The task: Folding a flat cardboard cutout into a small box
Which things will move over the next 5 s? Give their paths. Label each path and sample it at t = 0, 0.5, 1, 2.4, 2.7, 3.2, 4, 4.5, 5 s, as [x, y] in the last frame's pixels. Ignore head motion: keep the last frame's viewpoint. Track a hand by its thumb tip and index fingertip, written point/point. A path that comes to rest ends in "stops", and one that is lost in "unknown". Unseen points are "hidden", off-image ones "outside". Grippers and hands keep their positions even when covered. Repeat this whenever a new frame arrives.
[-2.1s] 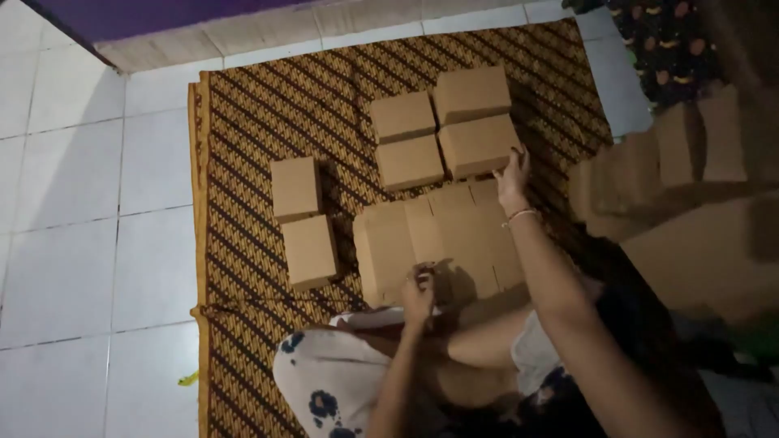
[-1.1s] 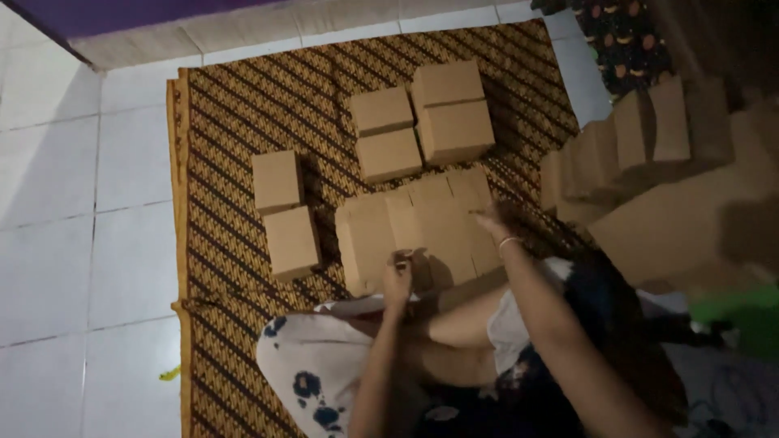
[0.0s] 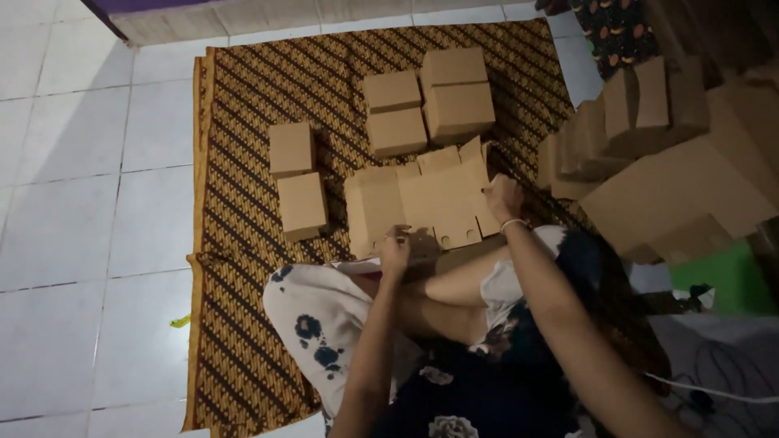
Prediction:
brown cardboard box cutout: [421, 202] [420, 202] [409, 188] [381, 200] [366, 227] [406, 193] [419, 193] [424, 155] [379, 215]
left hand: [405, 237]/[408, 229] [405, 238]/[407, 229] [401, 240]/[402, 229] [422, 232]/[385, 205] [398, 245]/[343, 216] [352, 249]/[298, 231] [310, 270]/[268, 257] [327, 270]/[288, 247] [412, 260]/[362, 218]
right hand: [486, 190]/[493, 190] [488, 185]/[488, 183] [480, 182]/[480, 172] [440, 238]/[434, 215] [410, 278]/[397, 250] [454, 202]/[453, 182] [468, 188]/[462, 170] [482, 173]/[485, 147] [415, 294]/[404, 264]

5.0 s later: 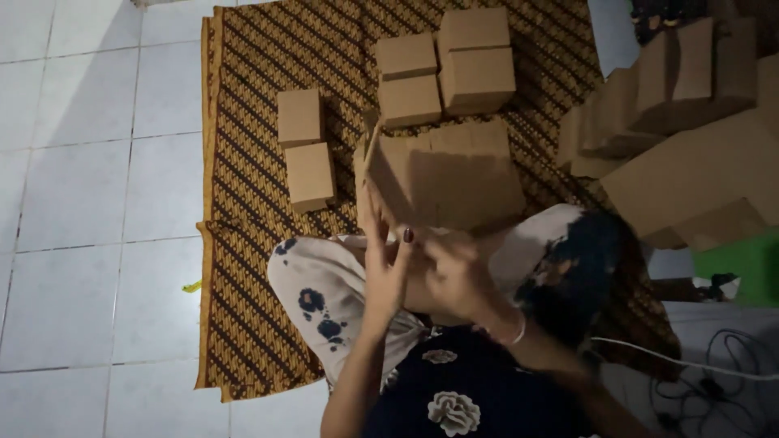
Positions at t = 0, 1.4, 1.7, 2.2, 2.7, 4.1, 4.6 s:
brown cardboard box cutout: [387, 185] [434, 205] [422, 194] [425, 183] [411, 171] [414, 166] [414, 165]
left hand: [418, 231]/[369, 187] [368, 220]/[348, 193] [404, 211]/[395, 226] [415, 214]/[399, 189] [431, 212]/[424, 185] [436, 210]/[429, 185] [438, 214]/[428, 189]
right hand: [422, 265]/[411, 235] [481, 167]/[481, 168] [470, 180]/[468, 182] [471, 173]/[471, 176] [464, 182]/[475, 192] [453, 186]/[463, 196] [454, 187]/[461, 198]

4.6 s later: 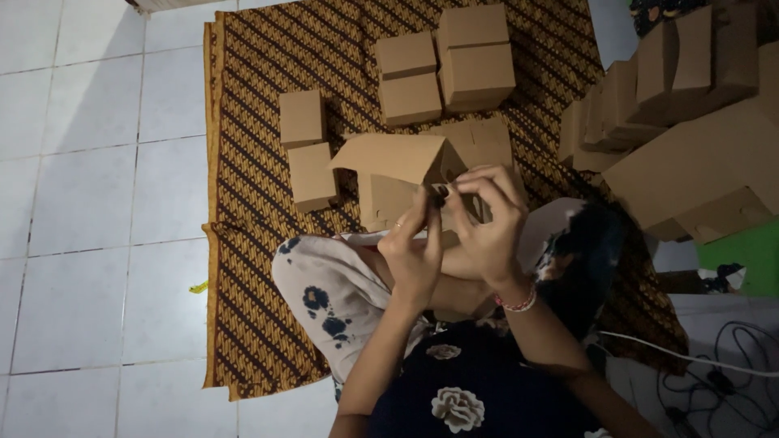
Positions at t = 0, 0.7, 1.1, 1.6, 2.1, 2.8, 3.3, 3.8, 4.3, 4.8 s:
brown cardboard box cutout: [408, 161] [408, 167] [405, 165] [401, 164] [420, 187] [460, 174] [426, 160] [429, 169] [426, 202] [417, 209]
left hand: [433, 210]/[422, 185] [436, 209]/[429, 184] [429, 203]/[417, 177] [434, 202]/[421, 174] [384, 189]/[394, 197] [431, 216]/[419, 198] [458, 225]/[460, 200] [468, 225]/[451, 223] [476, 208]/[474, 198] [465, 197]/[470, 191]
right hand: [448, 182]/[455, 192] [447, 182]/[453, 188] [451, 181]/[451, 184] [436, 188]/[434, 187] [495, 161]/[494, 163] [547, 161]/[548, 145] [435, 214]/[435, 199] [443, 196]/[446, 199] [474, 172]/[481, 174] [478, 188]/[489, 191]

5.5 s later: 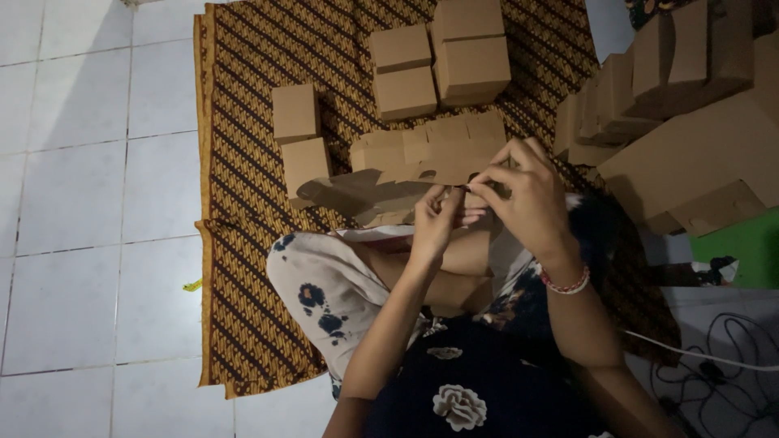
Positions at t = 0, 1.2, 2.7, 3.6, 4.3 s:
brown cardboard box cutout: [408, 197] [407, 202] [430, 231] [431, 207] [420, 185]
left hand: [463, 189]/[466, 183] [457, 192]/[460, 202] [479, 208]/[455, 208] [413, 196]/[419, 195] [414, 201]/[427, 184]
right hand: [472, 182]/[483, 185] [479, 187]/[486, 187] [460, 203]/[461, 195] [474, 176]/[471, 179] [469, 168]/[470, 167]

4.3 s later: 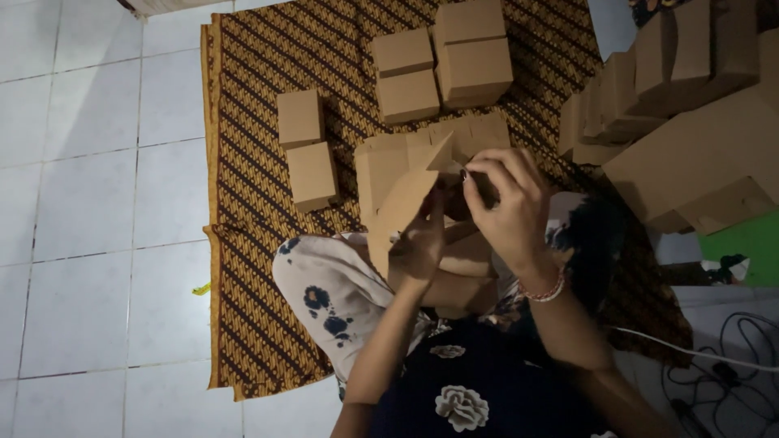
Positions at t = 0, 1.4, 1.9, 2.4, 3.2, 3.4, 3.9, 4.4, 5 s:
left hand: [415, 204]/[428, 187] [409, 209]/[426, 190] [428, 214]/[433, 191] [426, 203]/[419, 192] [442, 189]/[444, 190] [440, 185]/[435, 191] [455, 220]/[441, 215] [456, 222]/[445, 219] [464, 220]/[455, 221]
right hand: [468, 172]/[469, 170] [465, 173]/[466, 174] [463, 177]/[463, 176] [459, 173]/[460, 176] [452, 194]/[445, 189] [454, 201]/[444, 192] [427, 222]/[424, 213] [439, 209]/[434, 208] [434, 208]/[437, 209]

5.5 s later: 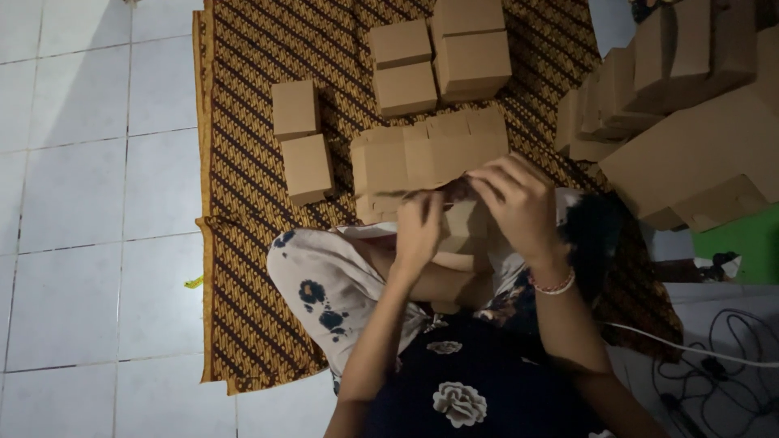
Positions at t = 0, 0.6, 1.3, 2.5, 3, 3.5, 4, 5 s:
brown cardboard box cutout: [448, 198] [444, 190] [442, 182] [427, 169] [422, 163] [425, 161] [422, 166] [481, 161]
left hand: [437, 194]/[443, 205] [424, 179]/[431, 189] [434, 185]/[430, 170] [451, 196]/[450, 174] [442, 194]/[434, 169] [452, 193]/[440, 165] [461, 199]/[453, 169] [429, 184]/[429, 166]
right hand: [472, 177]/[472, 176] [460, 179]/[466, 179] [475, 170]/[479, 170] [466, 174]/[472, 177] [467, 173]/[464, 173] [464, 171]/[464, 173] [467, 173]/[466, 173] [561, 143]/[561, 137]

